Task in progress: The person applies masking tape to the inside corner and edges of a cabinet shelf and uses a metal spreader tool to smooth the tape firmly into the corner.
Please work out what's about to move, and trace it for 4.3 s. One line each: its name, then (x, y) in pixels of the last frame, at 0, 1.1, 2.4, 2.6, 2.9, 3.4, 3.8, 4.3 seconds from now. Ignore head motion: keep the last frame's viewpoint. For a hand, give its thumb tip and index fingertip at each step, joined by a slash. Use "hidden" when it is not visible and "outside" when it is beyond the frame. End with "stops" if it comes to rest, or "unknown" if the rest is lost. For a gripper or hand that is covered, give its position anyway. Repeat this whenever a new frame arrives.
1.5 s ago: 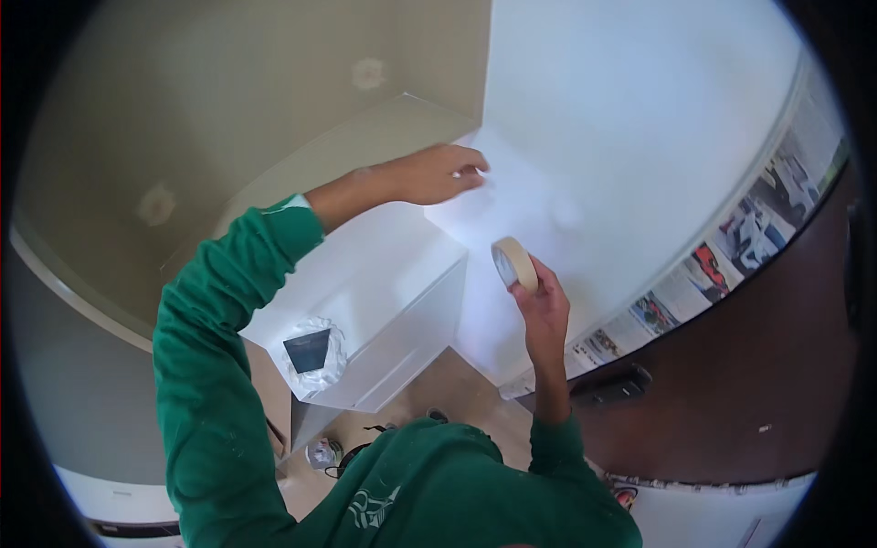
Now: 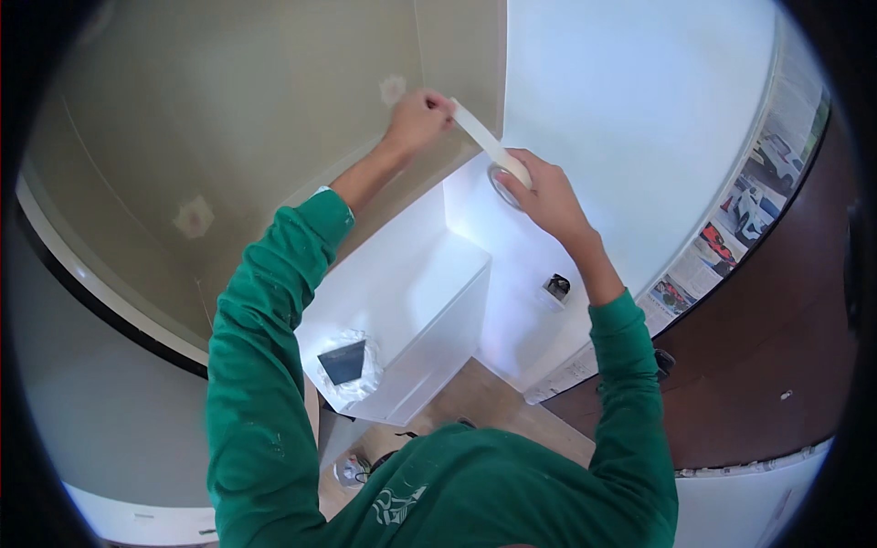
masking tape roll: (510, 179) (520, 155) (528, 171) stops
left hand: (453, 106)/(447, 111) (414, 113)/(408, 112) (419, 113)/(412, 113) (419, 113)/(412, 113) (420, 112)/(411, 113) (414, 109)/(411, 101) (408, 120)/(416, 112) (406, 123)/(420, 115)
right hand: (501, 175)/(507, 157) (521, 133)/(521, 129) (526, 159)/(520, 141) stops

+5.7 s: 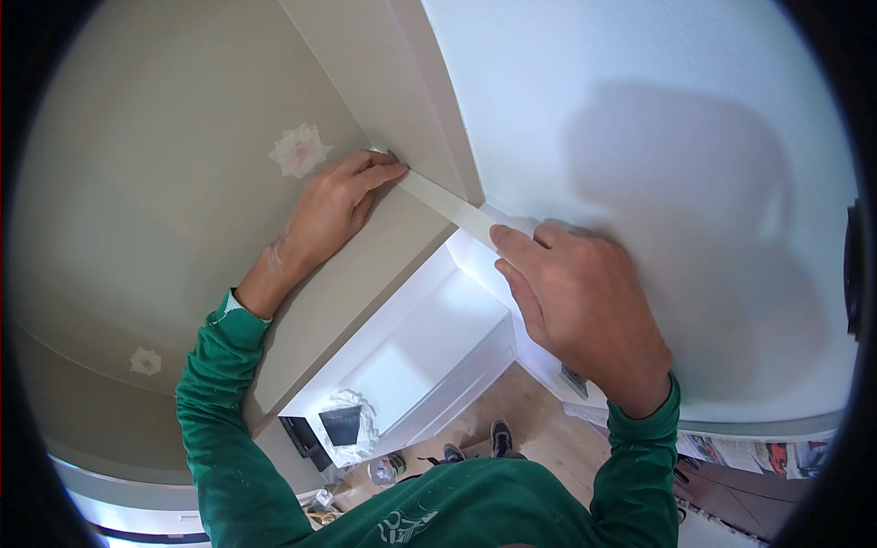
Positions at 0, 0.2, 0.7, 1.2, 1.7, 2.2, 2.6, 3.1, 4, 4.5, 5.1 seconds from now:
masking tape roll: (518, 263) (518, 263) (519, 268) (519, 269) (522, 270) (516, 273) (511, 277) (481, 261) (489, 242) (486, 261) (501, 380)
left hand: (369, 187)/(401, 167) (376, 198)/(413, 174) (374, 200)/(413, 178) (387, 218)/(435, 194) (391, 226)/(440, 197) (403, 232)/(444, 207) (466, 213)/(446, 202) (462, 206)/(449, 196) (462, 207)/(457, 187) (460, 218)/(461, 200) (459, 191)/(429, 168)
right hand: (525, 269)/(521, 255) (521, 271)/(518, 248) (520, 275)/(514, 246) (523, 277)/(517, 249) (537, 275)/(535, 274) (529, 286)/(528, 281) (505, 279)/(515, 271) (475, 268)/(492, 232) (479, 215)/(478, 214) (476, 234)/(475, 228) (502, 374)/(503, 366)

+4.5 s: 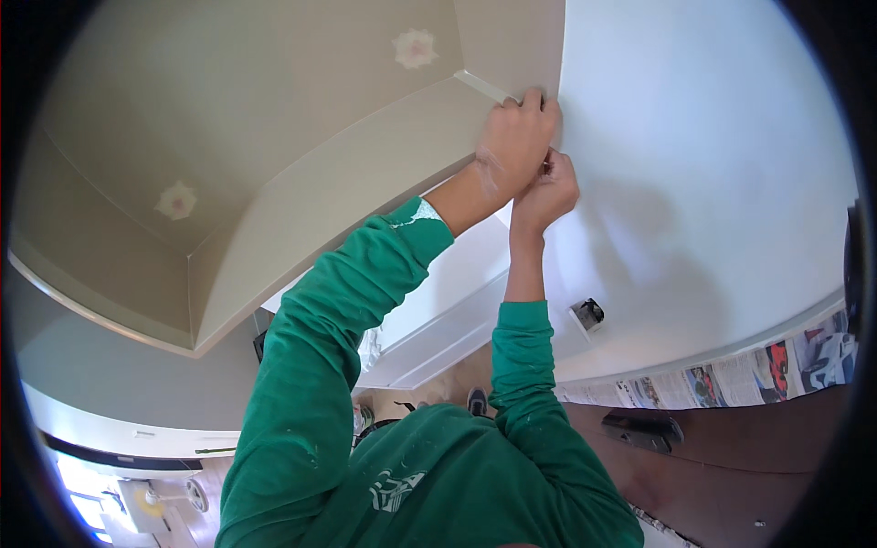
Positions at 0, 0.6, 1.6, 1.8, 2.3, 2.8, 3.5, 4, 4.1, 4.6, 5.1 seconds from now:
masking tape roll: (540, 175) (529, 290) (328, 362) (296, 361) (279, 372) (233, 405) (260, 437) (268, 433) (264, 434) (265, 427) (260, 439)
left hand: (527, 135)/(534, 119) (533, 113)/(505, 98) (363, 402)/(332, 368) (346, 396)/(320, 374) (300, 409)/(288, 398) (251, 428)/(276, 410) (254, 418)/(256, 407) (225, 399)/(230, 408) (217, 397)/(224, 407) (222, 391)/(230, 403) (250, 407)/(253, 418)
right hand: (537, 151)/(536, 147) (531, 284)/(532, 276) (342, 347)/(330, 312) (288, 358)/(271, 340) (246, 348)/(234, 319) (206, 357)/(199, 355) (183, 242)/(191, 233) (210, 244)/(216, 238) (208, 244)/(214, 239) (208, 244)/(210, 242) (194, 241)/(197, 233)

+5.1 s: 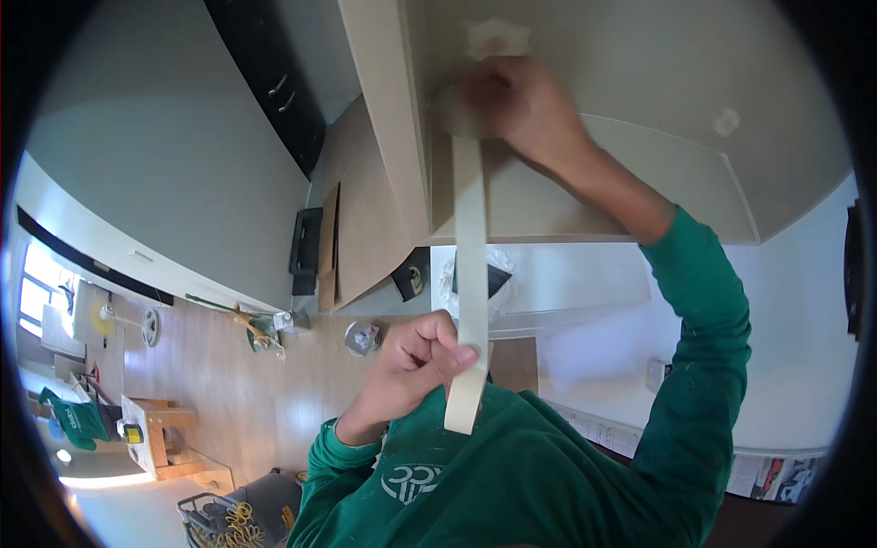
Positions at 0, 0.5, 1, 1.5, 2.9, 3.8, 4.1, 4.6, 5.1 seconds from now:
masking tape roll: (466, 393) (362, 441) (340, 426) (349, 416) (364, 413) (359, 405) (353, 409) stops
dark metal spreader: (497, 279) (497, 279) (497, 279) (497, 279) (472, 266) (616, 172) (530, 177) (515, 187) (520, 196)
left hand: (465, 345)/(452, 359) (365, 445)/(346, 430) (336, 415)/(321, 415) (348, 403)/(331, 403) (366, 398)/(348, 401) (360, 389)/(342, 390) (350, 394)/(334, 396) stops
right hand: (470, 94)/(472, 89) (628, 239)/(649, 228) (491, 291)/(497, 271) (499, 303)/(497, 262) (484, 291)/(485, 275) (624, 151)/(587, 97) (486, 167)/(495, 120) (463, 184)/(480, 130) (467, 195)/(482, 132)

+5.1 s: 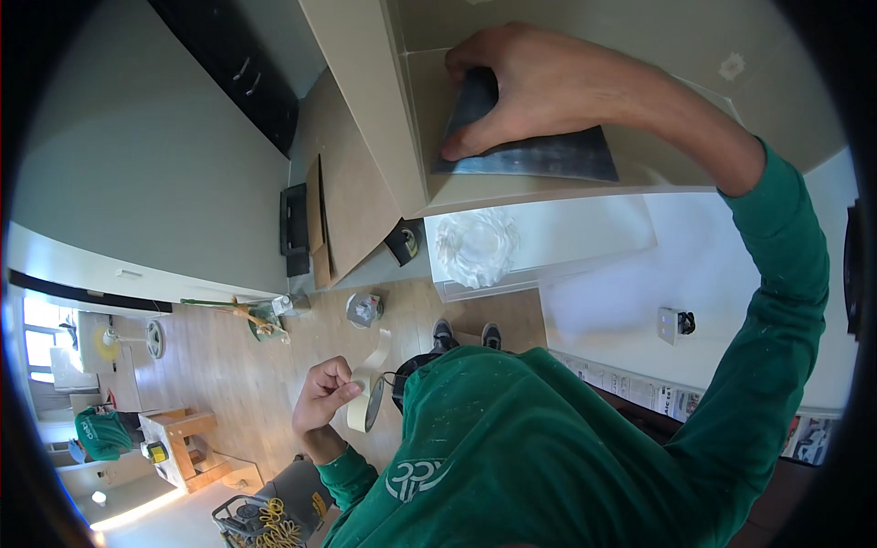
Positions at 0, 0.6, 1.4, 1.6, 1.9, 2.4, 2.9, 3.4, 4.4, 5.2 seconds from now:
masking tape roll: (364, 400) (366, 398) (369, 396) (370, 394) (370, 396) (373, 402) (383, 415) stops
dark metal spreader: (521, 147) (527, 165) (533, 161) (536, 153) (541, 164) (491, 148) (441, 155) (437, 161) stops
left hand: (358, 384)/(343, 389) (360, 383)/(345, 388) (364, 382)/(347, 386) (365, 380)/(348, 384) (365, 383)/(350, 387) (369, 385)/(353, 392) (378, 398)/(362, 406) (378, 397)/(362, 403) stops
right hand: (464, 152)/(471, 78) (469, 169)/(471, 87) (474, 164)/(479, 90) (479, 132)/(486, 85) (493, 156)/(485, 87) (578, 114)/(517, 133) (507, 96)/(449, 123) (494, 107)/(446, 129) (485, 111)/(445, 135) (488, 110)/(442, 138)

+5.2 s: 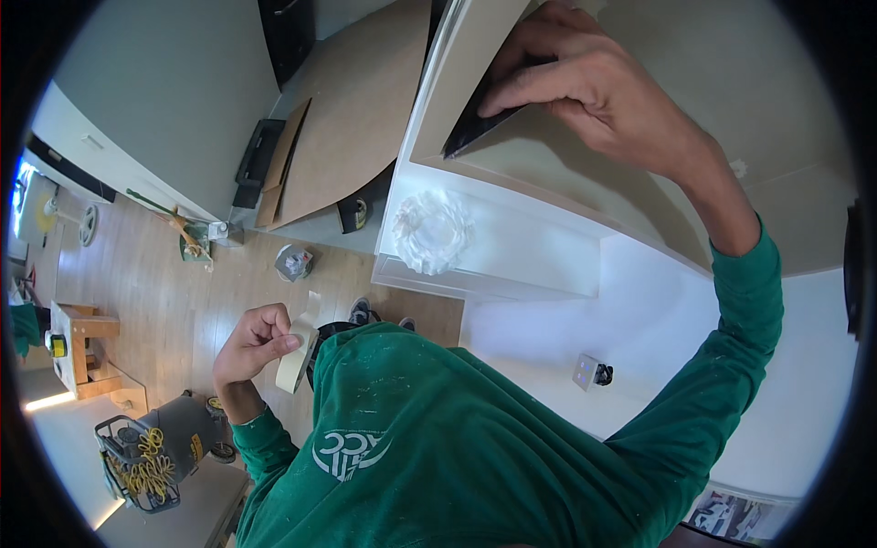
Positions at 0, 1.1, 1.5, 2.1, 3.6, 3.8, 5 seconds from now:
masking tape roll: (296, 359) (297, 347) (300, 340) (316, 351) (402, 351) (411, 331) (408, 361)
dark metal spreader: (478, 116) (542, 371) (461, 253) stops
left hand: (297, 340)/(277, 340) (301, 326)/(279, 325) (302, 322)/(282, 321) (320, 344)/(298, 336) (409, 310)/(414, 295) (425, 293)/(425, 282) (423, 332)/(424, 323)
right hand: (535, 99)/(486, 102) (561, 366)/(538, 356) (461, 238)/(460, 221) (372, 277)/(360, 283) (541, 19)/(536, 18) (517, 39)/(519, 46) (614, 64)/(596, 71)

